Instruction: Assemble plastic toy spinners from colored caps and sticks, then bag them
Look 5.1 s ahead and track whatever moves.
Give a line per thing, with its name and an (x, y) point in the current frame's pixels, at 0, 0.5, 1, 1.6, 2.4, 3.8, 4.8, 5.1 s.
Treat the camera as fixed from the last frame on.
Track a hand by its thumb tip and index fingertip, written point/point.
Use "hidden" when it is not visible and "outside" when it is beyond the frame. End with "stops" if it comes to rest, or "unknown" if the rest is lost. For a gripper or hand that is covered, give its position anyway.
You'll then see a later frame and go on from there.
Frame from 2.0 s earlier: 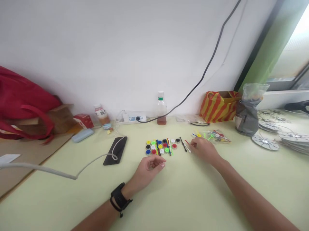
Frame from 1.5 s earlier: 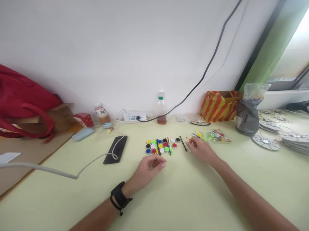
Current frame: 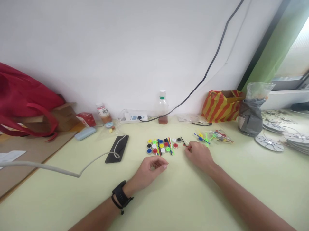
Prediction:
red plastic stick: (187, 147) (189, 147) (191, 144) (191, 146) (190, 146) (170, 162) (174, 156) (172, 156)
red plastic cap: (176, 145) (176, 145) (176, 145) (176, 145) (176, 145) (166, 162) (165, 160) (164, 160)
left hand: (168, 166)/(167, 168) (168, 166)/(168, 167) (168, 167)/(168, 168) (168, 167)/(168, 168) (168, 168)/(168, 170) (167, 163)/(168, 161) (167, 166)/(166, 158) (167, 166)/(167, 158)
right hand: (189, 149)/(190, 153) (191, 149)/(192, 153) (192, 146)/(191, 147) (192, 147)/(193, 150) (191, 147)/(193, 151) (169, 164)/(166, 166) (168, 160)/(170, 161) (169, 161)/(170, 161)

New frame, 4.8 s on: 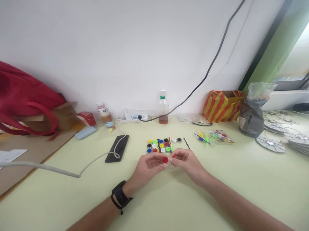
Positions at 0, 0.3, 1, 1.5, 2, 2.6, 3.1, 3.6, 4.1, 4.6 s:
red plastic stick: (174, 156) (172, 157) (161, 163) (169, 164) (167, 163) (168, 162) (165, 160) (168, 163) (167, 157) (199, 133)
red plastic cap: (165, 160) (164, 160) (163, 161) (167, 162) (165, 159) (166, 160) (163, 158) (166, 161) (168, 159) (202, 135)
left hand: (167, 166)/(166, 158) (167, 167)/(167, 158) (164, 166)/(164, 164) (166, 164)/(167, 161) (165, 161)/(165, 158) (165, 164)/(165, 158) (164, 159)/(163, 156) (166, 162)/(165, 159) (167, 164)/(167, 155) (168, 165)/(168, 159)
right hand: (169, 161)/(170, 161) (169, 161)/(170, 162) (169, 162)/(170, 160) (172, 154)/(171, 150) (177, 151)/(180, 170) (168, 160)/(168, 158) (173, 158)/(170, 145) (168, 162)/(168, 161) (169, 159)/(167, 160) (199, 136)/(198, 137)

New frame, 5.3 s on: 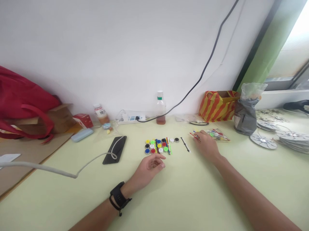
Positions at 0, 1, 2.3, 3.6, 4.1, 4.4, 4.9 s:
white plastic stick: (187, 144) (183, 143) (167, 168) (162, 160) (163, 161) stops
white plastic cap: (172, 140) (172, 140) (160, 169) (161, 158) (161, 160) (162, 163) (162, 158)
left hand: (166, 165)/(166, 161) (166, 165)/(166, 163) (169, 171)/(169, 172) (164, 163)/(166, 153) (164, 165)/(165, 158) (165, 166)/(167, 163) (163, 162)/(162, 155)
right hand: (196, 139)/(194, 139) (180, 143)/(177, 143) (176, 166)/(173, 171) (165, 161)/(162, 161) (168, 157)/(168, 155) (168, 158)/(168, 156) (172, 152)/(169, 141)

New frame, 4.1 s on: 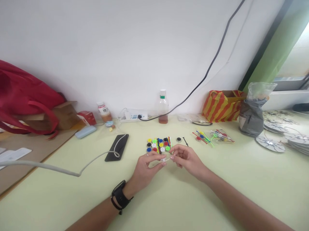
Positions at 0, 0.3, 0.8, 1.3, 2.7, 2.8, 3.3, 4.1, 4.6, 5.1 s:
white plastic stick: (166, 161) (168, 162) (166, 161) (167, 164) (166, 159) (166, 159) (199, 127) (197, 137) hidden hidden
white plastic cap: (163, 160) (164, 163) (164, 158) (164, 158) (165, 159) (165, 158) (199, 128) (199, 136) hidden hidden
left hand: (165, 164)/(167, 157) (167, 166)/(169, 163) (165, 161)/(164, 155) (165, 161)/(163, 157) (165, 162)/(163, 157) (165, 163)/(163, 158) (168, 164)/(167, 168) stops
right hand: (170, 157)/(170, 155) (170, 158)/(170, 156) (174, 152)/(172, 141) (171, 157)/(183, 176) (168, 162)/(166, 159) (167, 161)/(166, 161) (201, 130)/(200, 130) (199, 139)/(197, 141) (191, 144)/(190, 145) (190, 135)/(194, 144)

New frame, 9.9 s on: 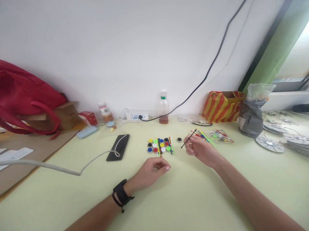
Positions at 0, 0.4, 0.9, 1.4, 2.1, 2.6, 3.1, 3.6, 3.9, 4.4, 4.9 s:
black plastic stick: (189, 139) (190, 139) (192, 137) (190, 141) (181, 163) (174, 158) (166, 155) (164, 160) (168, 160) (166, 163) (162, 159)
black plastic cap: (179, 139) (179, 139) (179, 139) (179, 139) (175, 164) (166, 160) (164, 158) (165, 158) (166, 162) (166, 163) (162, 157)
left hand: (171, 168)/(170, 171) (171, 168)/(170, 171) (171, 168)/(170, 172) (170, 168)/(170, 171) (170, 173)/(172, 158) (167, 160)/(169, 157) (168, 163)/(167, 157) (168, 164)/(168, 157) (170, 167)/(170, 162) (170, 167)/(171, 163) (165, 162)/(161, 159)
right hand: (189, 139)/(190, 142) (190, 138)/(194, 142) (189, 138)/(188, 136) (185, 141)/(183, 140) (186, 162)/(181, 166) (178, 152)/(180, 160) (171, 158)/(168, 155) (170, 159)/(169, 158) (170, 161)/(169, 159) (170, 164)/(169, 164) (170, 165)/(165, 156)

